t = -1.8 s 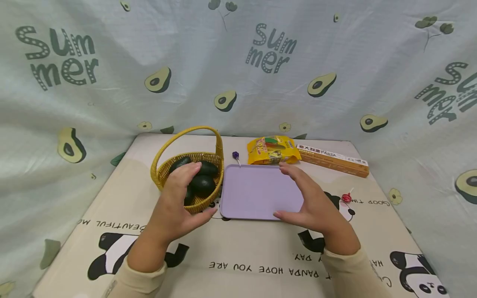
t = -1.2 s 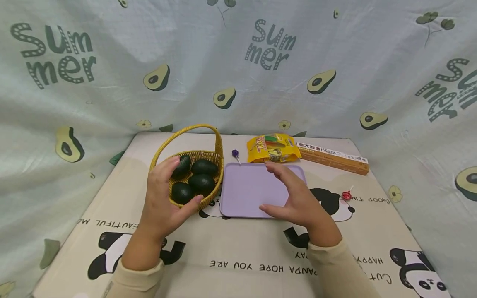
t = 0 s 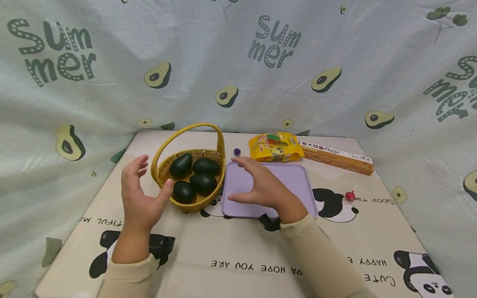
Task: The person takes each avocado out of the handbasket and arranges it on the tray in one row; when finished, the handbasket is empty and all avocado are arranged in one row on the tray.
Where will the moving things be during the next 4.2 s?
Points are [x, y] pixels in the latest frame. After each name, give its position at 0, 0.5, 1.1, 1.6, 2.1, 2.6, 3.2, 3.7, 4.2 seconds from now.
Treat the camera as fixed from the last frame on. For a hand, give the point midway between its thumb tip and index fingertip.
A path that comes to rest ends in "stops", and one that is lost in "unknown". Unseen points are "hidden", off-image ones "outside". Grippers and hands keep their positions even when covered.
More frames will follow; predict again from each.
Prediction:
left hand: [155, 169] [155, 170] [155, 175] [155, 179] stops
right hand: [227, 178] [218, 175] [208, 170] [198, 168] [192, 170] [191, 175] [191, 181] [192, 185] [190, 181]

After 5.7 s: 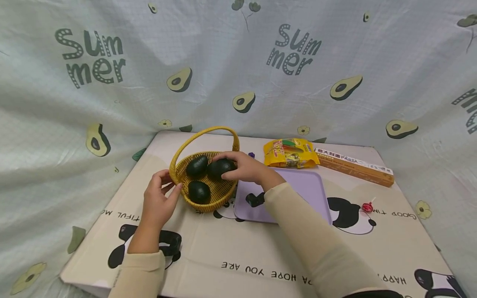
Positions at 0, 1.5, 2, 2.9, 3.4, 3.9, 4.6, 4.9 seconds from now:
dark green avocado: [223, 170] [249, 178] [248, 183] [245, 187] [244, 188] stops
right hand: [214, 168] [240, 176] [239, 181] [236, 187] [237, 183] [235, 175] [219, 172] [213, 172]

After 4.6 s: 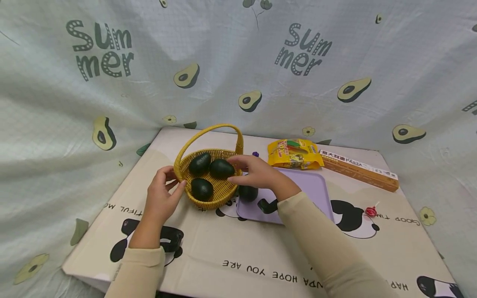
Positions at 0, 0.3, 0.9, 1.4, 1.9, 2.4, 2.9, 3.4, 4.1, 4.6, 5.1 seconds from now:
dark green avocado: [202, 190] [202, 190] [202, 190] [202, 190] [202, 190] [202, 190] [202, 190] [205, 191] [209, 182] [215, 173] [221, 165]
right hand: [224, 170] [218, 170] [209, 174] [203, 177] [196, 181] [191, 184] [191, 186] [194, 191] [197, 181] [202, 174] [210, 166]

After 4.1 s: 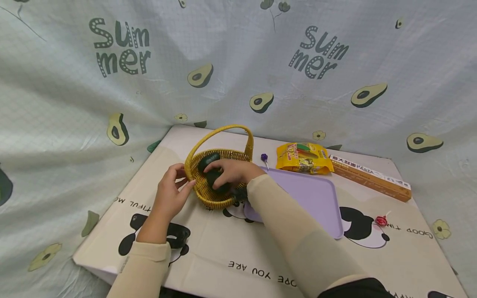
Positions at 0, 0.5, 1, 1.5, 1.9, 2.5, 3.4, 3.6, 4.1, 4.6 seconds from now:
dark green avocado: [218, 181] [224, 173] [232, 166] [241, 166] [251, 169] [262, 171] [275, 183] [276, 186] [278, 191] [277, 193]
right hand: [207, 180] [212, 174] [220, 166] [231, 166] [238, 168] [251, 169] [266, 181] [268, 184] [269, 189] [269, 192]

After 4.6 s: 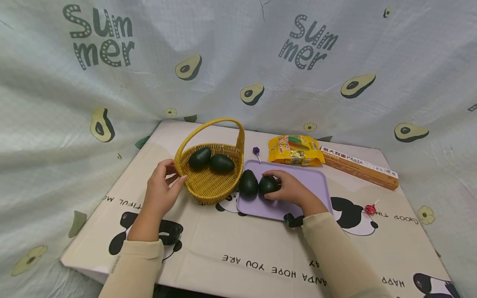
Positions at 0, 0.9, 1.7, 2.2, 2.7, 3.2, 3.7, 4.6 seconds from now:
right hand: [261, 186] [263, 181] [259, 171] [249, 164] [241, 158] [232, 157] [226, 157] [215, 157]

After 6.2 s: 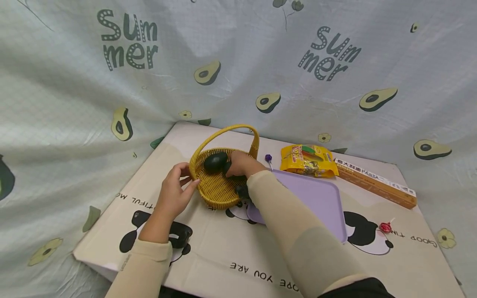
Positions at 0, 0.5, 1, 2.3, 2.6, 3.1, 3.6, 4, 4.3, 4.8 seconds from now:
dark green avocado: [232, 169] [234, 167] [237, 161] [269, 162] [280, 165] [292, 170] [299, 180] [302, 186] [303, 190] [303, 197]
right hand: [224, 170] [225, 167] [226, 161] [258, 164] [266, 167] [280, 170] [286, 178] [290, 185] [293, 187] [295, 193]

